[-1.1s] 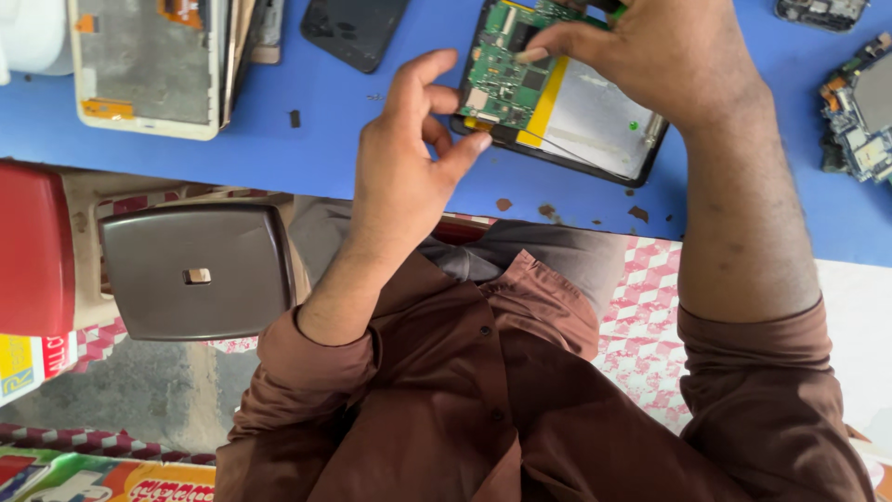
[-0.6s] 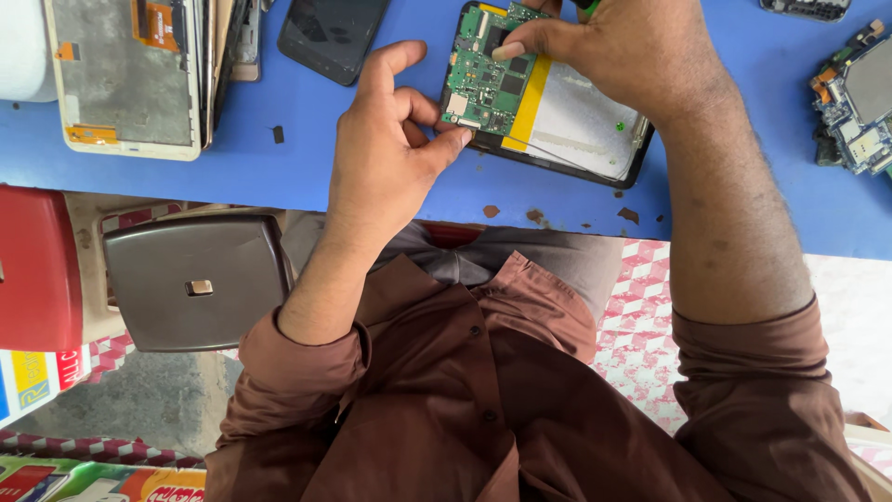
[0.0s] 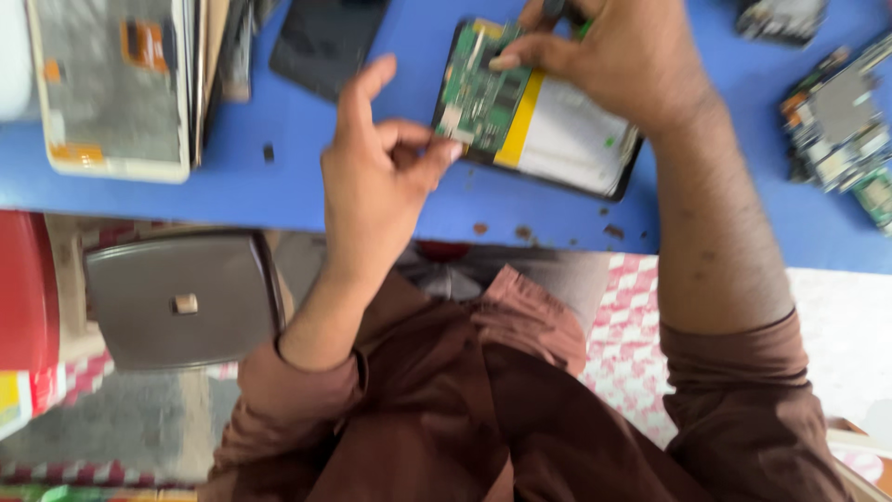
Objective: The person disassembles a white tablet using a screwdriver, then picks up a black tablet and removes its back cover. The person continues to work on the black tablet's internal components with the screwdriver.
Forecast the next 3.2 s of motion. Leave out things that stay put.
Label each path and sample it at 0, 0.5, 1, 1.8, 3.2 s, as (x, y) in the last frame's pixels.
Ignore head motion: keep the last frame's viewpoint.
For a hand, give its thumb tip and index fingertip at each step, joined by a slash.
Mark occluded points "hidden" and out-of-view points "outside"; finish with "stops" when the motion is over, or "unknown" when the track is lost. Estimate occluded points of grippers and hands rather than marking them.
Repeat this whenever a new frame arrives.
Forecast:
green-handled screwdriver: (566, 14) outside outside (615, 22) (651, 45)
opened black tablet: (544, 114) (544, 111) (544, 111) (544, 111) (538, 85)
left hand: (454, 145)/(392, 67) (455, 143)/(405, 73) (458, 140)/(424, 86) (465, 124)/(439, 117) (529, 6)/outside
right hand: (502, 58)/(531, 34) (549, 21)/outside (533, 36)/outside (577, 70)/(568, 34) (587, 41)/(586, 81)

